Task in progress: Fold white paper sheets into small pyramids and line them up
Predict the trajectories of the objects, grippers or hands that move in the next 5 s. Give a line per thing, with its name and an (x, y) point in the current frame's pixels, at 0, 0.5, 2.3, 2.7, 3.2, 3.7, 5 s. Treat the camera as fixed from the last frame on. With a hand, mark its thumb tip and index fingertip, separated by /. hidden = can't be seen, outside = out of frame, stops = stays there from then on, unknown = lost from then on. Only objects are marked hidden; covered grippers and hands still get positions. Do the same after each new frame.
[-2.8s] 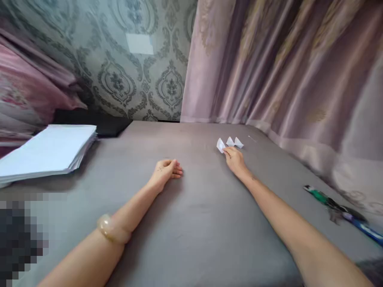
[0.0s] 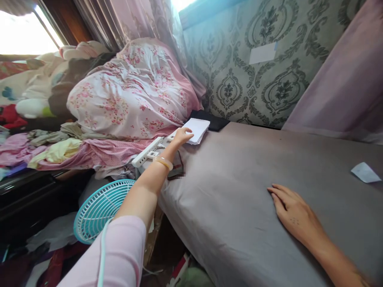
white paper sheet: (195, 129) (195, 129) hidden (195, 130) (246, 163) (258, 170) (285, 186)
right hand: (274, 196)/(266, 190) (273, 196)/(266, 190) (273, 196)/(266, 190) (274, 195)/(266, 190) (281, 198)/(273, 191) (288, 200)/(279, 196) (303, 212)/(295, 204)

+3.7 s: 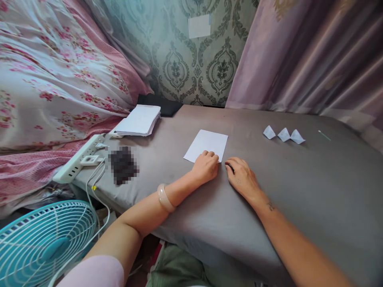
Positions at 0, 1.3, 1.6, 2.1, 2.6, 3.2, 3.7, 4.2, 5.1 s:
white paper sheet: (206, 147) (226, 155) (226, 167) (228, 155) (226, 157) (227, 157) (222, 152) (228, 160) (229, 153)
left hand: (217, 162)/(218, 163) (198, 168)/(198, 144) (206, 171)/(211, 152) (210, 159)/(205, 166) (208, 161)/(212, 154) (230, 167)/(226, 169) (210, 144)/(211, 149) (206, 160)/(217, 159) (217, 155)/(214, 160)
right hand: (229, 165)/(224, 164) (237, 171)/(233, 167) (241, 176)/(236, 169) (248, 164)/(246, 171) (239, 168)/(244, 175) (240, 161)/(250, 171) (244, 147)/(243, 147) (240, 163)/(235, 162) (238, 159)/(241, 166)

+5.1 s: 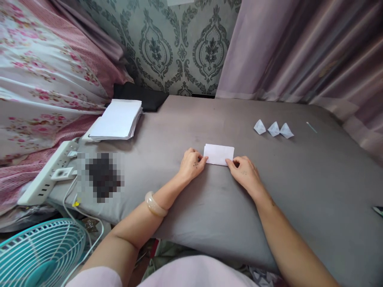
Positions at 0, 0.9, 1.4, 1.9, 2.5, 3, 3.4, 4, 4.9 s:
white paper sheet: (218, 155) (217, 156) (218, 154) (217, 156) (216, 155) (211, 151) stops
left hand: (206, 157)/(203, 162) (206, 158)/(202, 162) (207, 158)/(211, 156) (205, 162)/(205, 152) (206, 161)/(209, 162) (205, 161)/(207, 163) (204, 163)/(205, 164) (204, 161)/(204, 160) (203, 159)/(202, 160)
right hand: (227, 160)/(231, 167) (225, 160)/(231, 167) (213, 167)/(209, 160) (222, 171)/(223, 165) (233, 160)/(233, 146) (225, 165)/(216, 163) (220, 166)/(218, 165) (221, 158)/(221, 163) (220, 159)/(224, 162)

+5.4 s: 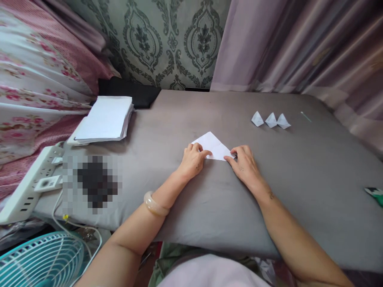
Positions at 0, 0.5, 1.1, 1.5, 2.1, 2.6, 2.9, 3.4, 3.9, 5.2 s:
left hand: (202, 155)/(211, 155) (195, 144)/(192, 144) (198, 170)/(203, 162) (198, 160)/(205, 159) (206, 153)/(200, 156) (203, 153)/(200, 147) (201, 152)/(198, 146) (199, 149)/(195, 148) (203, 157)/(204, 158) (213, 159)/(211, 156)
right hand: (226, 156)/(228, 154) (203, 169)/(206, 158) (215, 157)/(210, 156) (221, 162)/(210, 161) (225, 163)/(213, 162) (227, 165)/(210, 160) (225, 165)/(210, 162) (221, 167)/(209, 162) (205, 171)/(207, 160) (215, 143)/(209, 138)

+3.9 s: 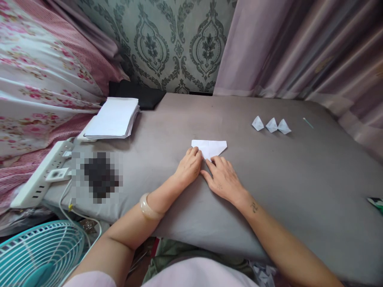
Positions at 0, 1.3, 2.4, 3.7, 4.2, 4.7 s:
left hand: (202, 158)/(203, 158) (211, 160)/(210, 157) (210, 160)/(203, 147) (210, 160)/(206, 150) (197, 145)/(196, 140) (196, 144)/(197, 141)
right hand: (203, 171)/(205, 161) (214, 144)/(209, 139) (212, 148)/(206, 148) (223, 144)/(226, 151) (224, 147)/(224, 140) (223, 147)/(219, 140)

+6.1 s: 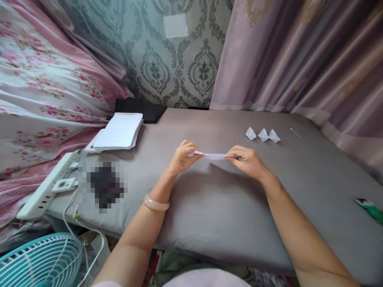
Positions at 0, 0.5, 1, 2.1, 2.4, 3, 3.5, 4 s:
left hand: (203, 155)/(201, 156) (201, 164)/(201, 167) (199, 161)/(195, 163) (197, 160)/(195, 162) (198, 162)/(210, 157) (205, 166)/(218, 164) (199, 167)/(209, 164) (191, 169)/(198, 166)
right hand: (227, 157)/(225, 160) (226, 166)/(222, 167) (226, 162)/(226, 165) (226, 162)/(229, 167) (226, 162)/(230, 168) (233, 162)/(230, 162) (214, 172)/(215, 163) (222, 170)/(222, 165)

